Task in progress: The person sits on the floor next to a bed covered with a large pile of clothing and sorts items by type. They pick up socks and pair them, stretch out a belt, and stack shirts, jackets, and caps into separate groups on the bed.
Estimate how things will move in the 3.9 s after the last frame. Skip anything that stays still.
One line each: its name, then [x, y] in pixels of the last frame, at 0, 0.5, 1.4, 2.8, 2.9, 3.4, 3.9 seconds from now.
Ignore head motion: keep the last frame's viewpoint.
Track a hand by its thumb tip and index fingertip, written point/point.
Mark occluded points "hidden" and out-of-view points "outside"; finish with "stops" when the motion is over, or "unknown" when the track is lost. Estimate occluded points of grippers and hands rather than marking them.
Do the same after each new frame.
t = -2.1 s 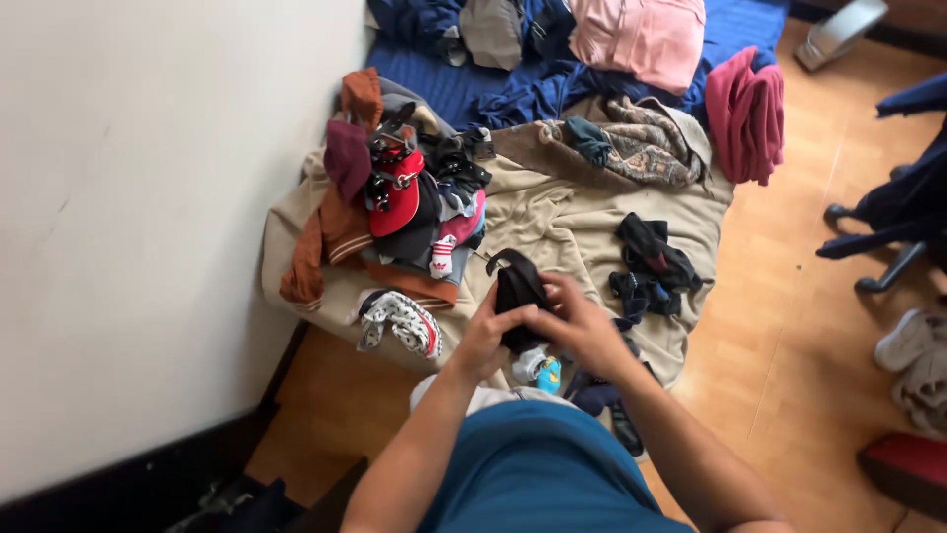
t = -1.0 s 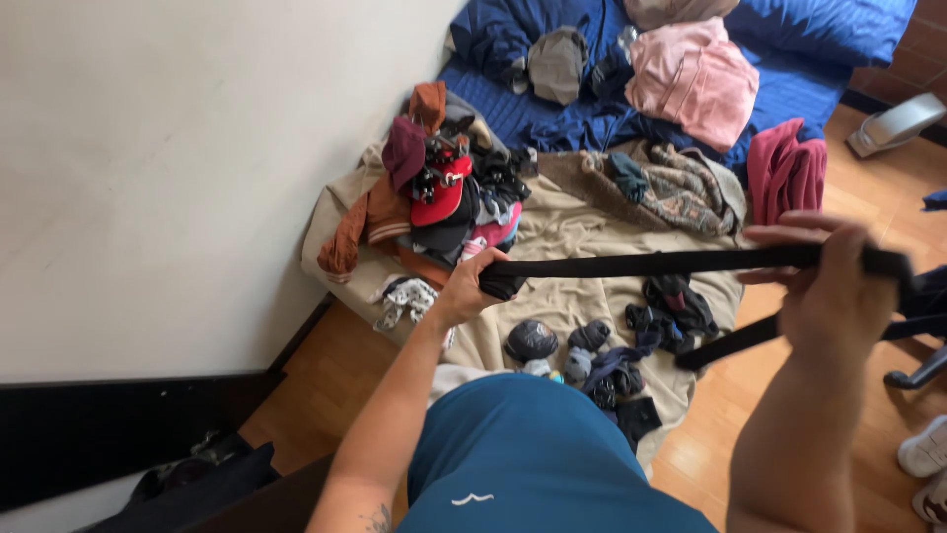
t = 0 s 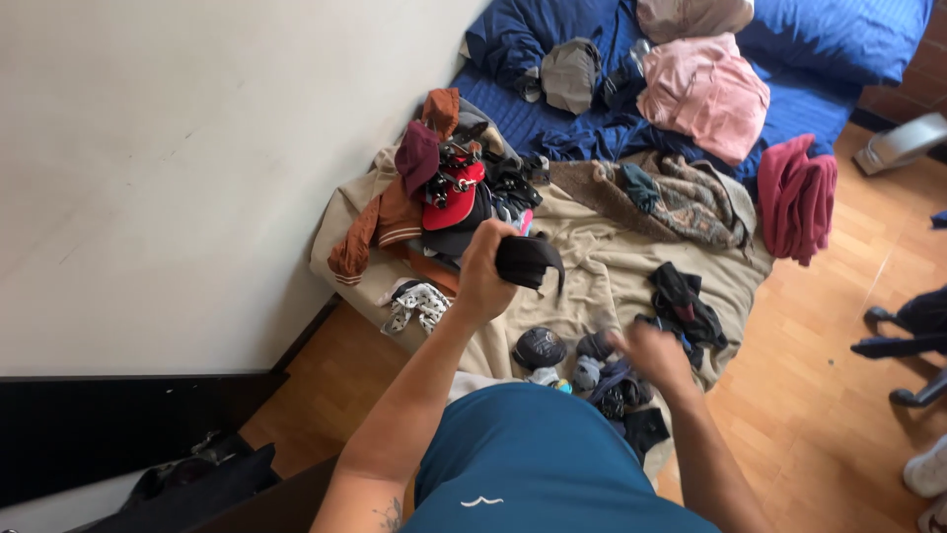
black fabric belt: [528, 262] [546, 280] [561, 291] [577, 333] [564, 302] [585, 302] [501, 253]
left hand: [522, 258]/[513, 238] [545, 295]/[538, 250] [540, 307]/[560, 283] [556, 351]/[576, 335] [544, 323]/[554, 310] [530, 317]/[553, 311] [476, 255]/[476, 236]
right hand: [608, 338]/[634, 342] [535, 306]/[547, 253] [563, 308]/[565, 265] [576, 285]/[563, 278] [560, 320]/[549, 310] [676, 279]/[647, 282] [546, 335]/[538, 339]

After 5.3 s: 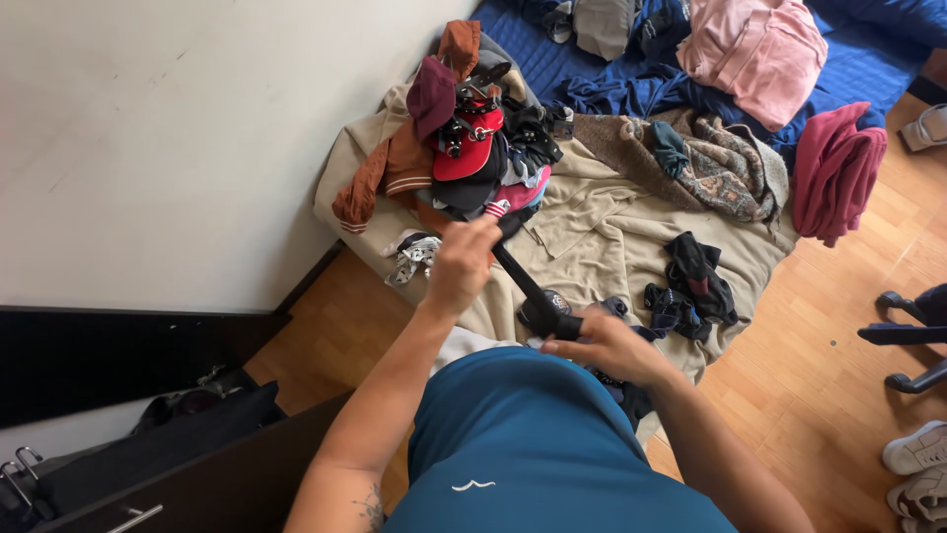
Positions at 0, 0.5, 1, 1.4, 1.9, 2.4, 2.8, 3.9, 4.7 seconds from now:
black fabric belt: [536, 299] [568, 294] [523, 283] [534, 300] [520, 304] [521, 307] [497, 302] [474, 288] [474, 288]
white sock with red stripes: [496, 212] [496, 212] [496, 212] [496, 212] [496, 212] [496, 212] [496, 212] [497, 204] [607, 351]
left hand: [481, 245]/[496, 228] [511, 313]/[528, 314] [508, 294]/[508, 277] [498, 298]/[512, 289] [507, 320]/[506, 304] [496, 325]/[511, 314] [459, 328]/[463, 309] [412, 323]/[415, 323] [486, 380]/[487, 380]
right hand: [550, 345]/[539, 342] [602, 267]/[585, 270] [539, 307]/[545, 286] [545, 311]/[537, 298] [548, 295]/[527, 284] [529, 303]/[517, 289] [492, 310]/[511, 299] [480, 217]/[507, 214] [584, 366]/[610, 362]

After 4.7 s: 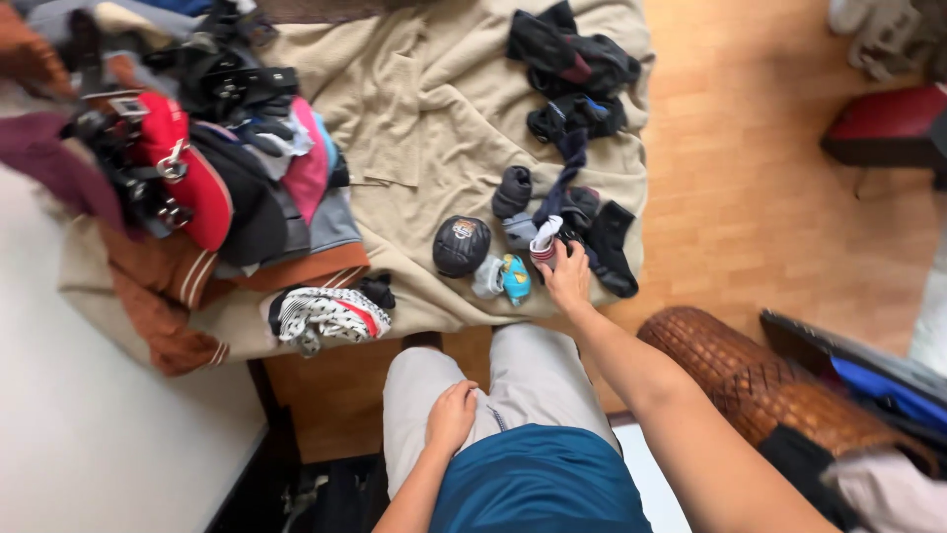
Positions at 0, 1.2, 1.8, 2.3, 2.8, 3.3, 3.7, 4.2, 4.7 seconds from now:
red cap: [180, 170] [180, 170] [155, 188] [110, 123] [474, 275] [407, 346] [358, 406] [425, 332] [388, 402]
maroon cap: [56, 160] [56, 160] [30, 168] outside [248, 347] [449, 309] [469, 276] [359, 175] [297, 307]
left hand: [472, 393]/[473, 386] [352, 373]/[358, 368] [60, 235]/[36, 216] outside [203, 436]/[166, 389] [568, 506]/[621, 487] outside outside outside
right hand: [539, 266]/[557, 239] [137, 172]/[145, 92] [167, 220]/[175, 216] [237, 209]/[231, 163] [621, 212]/[548, 191] [587, 281]/[522, 270] [575, 316]/[469, 297] [413, 149]/[404, 117] [487, 302]/[484, 242]

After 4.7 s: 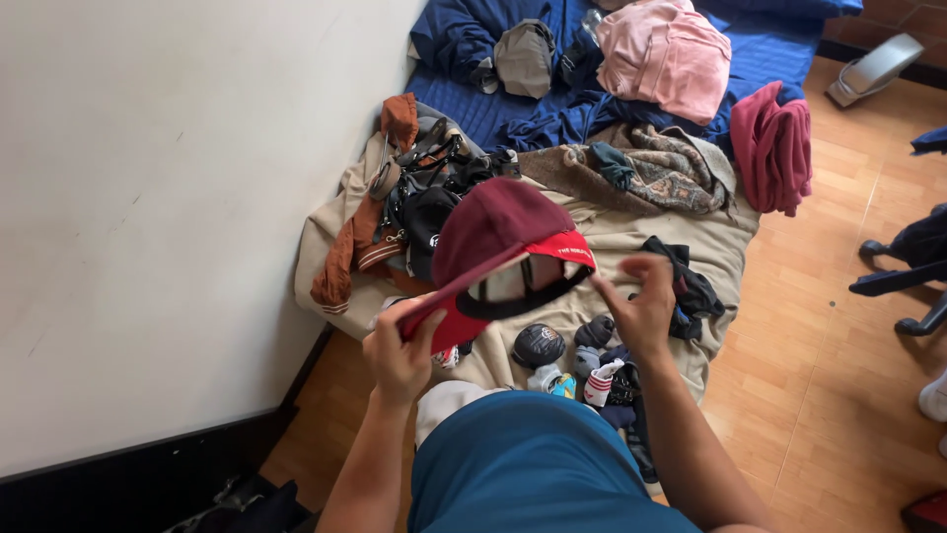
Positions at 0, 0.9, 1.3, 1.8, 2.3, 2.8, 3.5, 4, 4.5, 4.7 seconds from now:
red cap: [511, 289] [495, 308] [492, 329] [472, 329] [499, 350] [383, 342] [325, 307] [375, 298] [484, 276] [500, 268]
maroon cap: [496, 234] [484, 246] [513, 258] [495, 273] [492, 299] [362, 317] [293, 306] [341, 293] [474, 266] [490, 252]
black cap with white logo: [425, 225] [425, 225] [425, 225] [425, 225] [425, 225] [425, 225] [434, 218] [472, 174] [514, 277] [537, 277]
left hand: [440, 309]/[416, 300] [432, 320]/[422, 302] [448, 338]/[442, 315] [420, 312]/[400, 311] [465, 365]/[456, 346] [356, 358]/[352, 350] [296, 325]/[293, 323] [340, 307]/[326, 310] [483, 292]/[470, 298] [484, 308]/[474, 299]
right hand: [583, 283]/[599, 254] [552, 285]/[564, 257] [560, 283]/[556, 270] [535, 316]/[555, 282] [541, 294]/[562, 286] [471, 284]/[475, 288] [467, 252]/[472, 262] [579, 200]/[570, 192] [488, 328]/[508, 309] [511, 303]/[520, 286]

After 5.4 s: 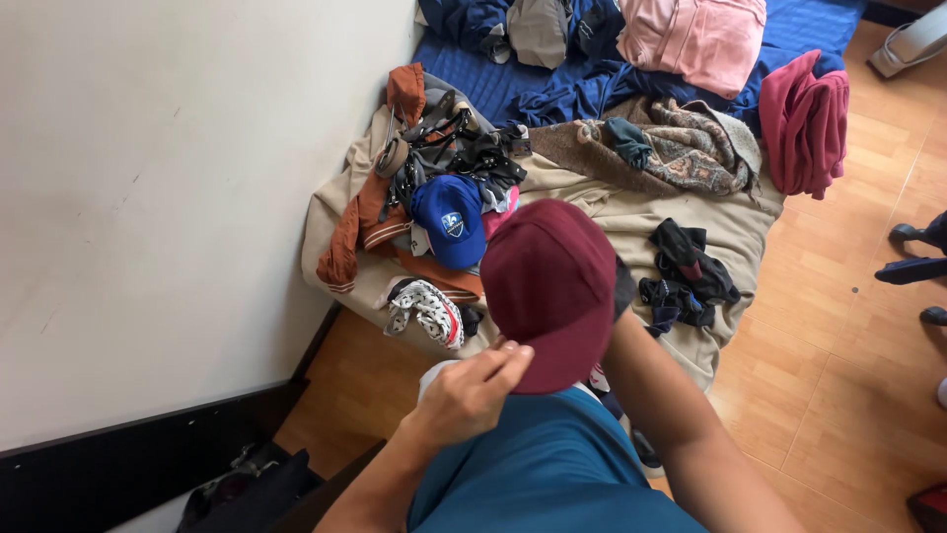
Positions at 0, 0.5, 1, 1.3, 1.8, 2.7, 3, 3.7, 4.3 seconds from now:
red cap: [531, 264] [550, 265] [543, 284] [558, 285] [490, 392] [448, 304] [428, 292] [444, 407] [431, 303]
maroon cap: [549, 292] [498, 261] [503, 254] [502, 276] [461, 305] [444, 304] [422, 294] [417, 311] [427, 302]
black cap with white logo: [623, 286] [505, 323] [487, 336] [495, 352] [478, 344] [470, 336] [455, 333] [445, 351] [456, 349]
left hand: [503, 373]/[526, 349] [453, 343]/[441, 327] [428, 353]/[413, 343] [437, 369]/[424, 352] [432, 355]/[422, 346] [441, 346]/[422, 331] [412, 342]/[403, 336] [409, 356]/[412, 336] [412, 349]/[400, 326]
right hand: [539, 291]/[525, 274] [536, 295]/[531, 280] [563, 296]/[580, 283] [567, 283]/[558, 261] [532, 303]/[533, 293] [517, 281]/[523, 275] [518, 300]/[526, 276] [514, 332]/[505, 290] [523, 321]/[532, 301]

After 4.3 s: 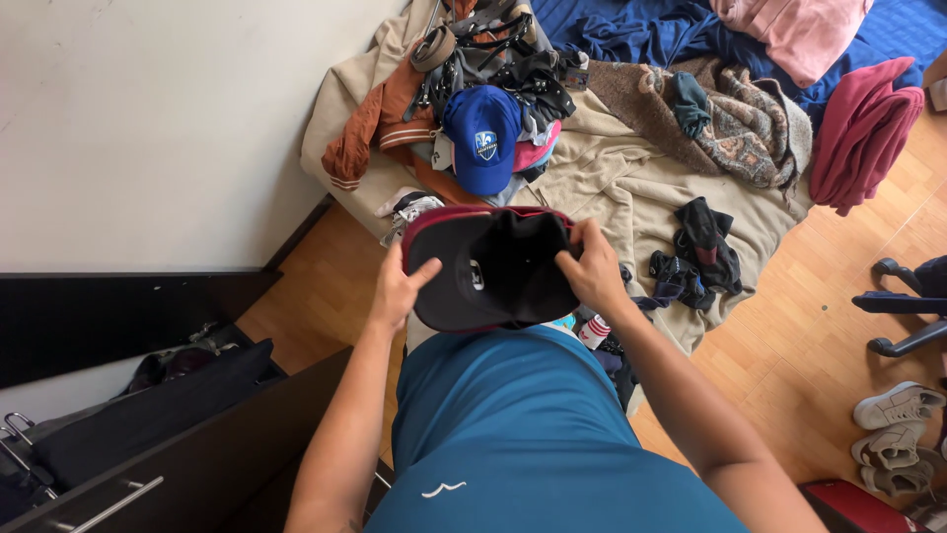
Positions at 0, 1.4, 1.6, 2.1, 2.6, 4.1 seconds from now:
red cap: [466, 216] [532, 232] [557, 238] [612, 252] [617, 269] hidden
maroon cap: [462, 215] [516, 219] [535, 220] [639, 248] [640, 280] [625, 229]
black cap with white logo: [491, 271] [475, 256] [502, 270] [600, 276] [593, 295] [581, 253]
blue cap with shield logo: [482, 138] [482, 138] [482, 138] [482, 138] [490, 139] [563, 254]
left hand: [437, 260]/[425, 232] [513, 252]/[526, 236] [544, 241]/[564, 236] [508, 210]/[515, 213] [487, 177]/[479, 183] [535, 325]/[540, 265]
right hand: [556, 259]/[572, 240] [503, 261]/[516, 226] [502, 278]/[515, 246] [629, 274]/[657, 280] [628, 304]/[647, 315] [566, 272]/[612, 216]

